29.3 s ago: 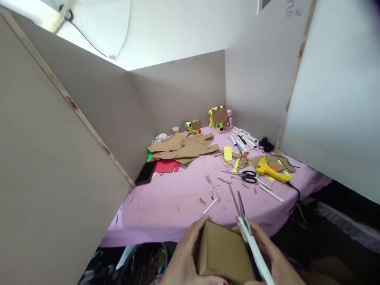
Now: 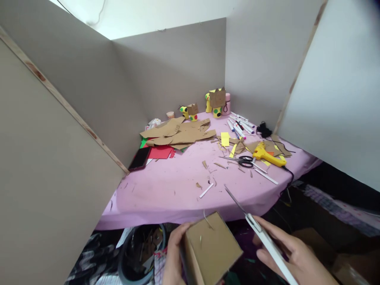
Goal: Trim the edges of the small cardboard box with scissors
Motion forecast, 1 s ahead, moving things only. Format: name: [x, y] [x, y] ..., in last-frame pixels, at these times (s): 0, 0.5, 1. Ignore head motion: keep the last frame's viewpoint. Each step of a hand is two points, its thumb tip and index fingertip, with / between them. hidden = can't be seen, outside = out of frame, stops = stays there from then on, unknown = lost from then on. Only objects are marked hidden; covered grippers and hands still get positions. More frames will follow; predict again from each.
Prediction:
small cardboard box: [211, 250] [196, 250] [194, 259]
white-handled scissors: [258, 229] [240, 215] [256, 252]
left hand: [185, 240]/[186, 226] [170, 234]/[196, 233] [168, 245]/[194, 222]
right hand: [257, 249]/[247, 220] [242, 241]/[229, 208] [270, 264]/[245, 235]

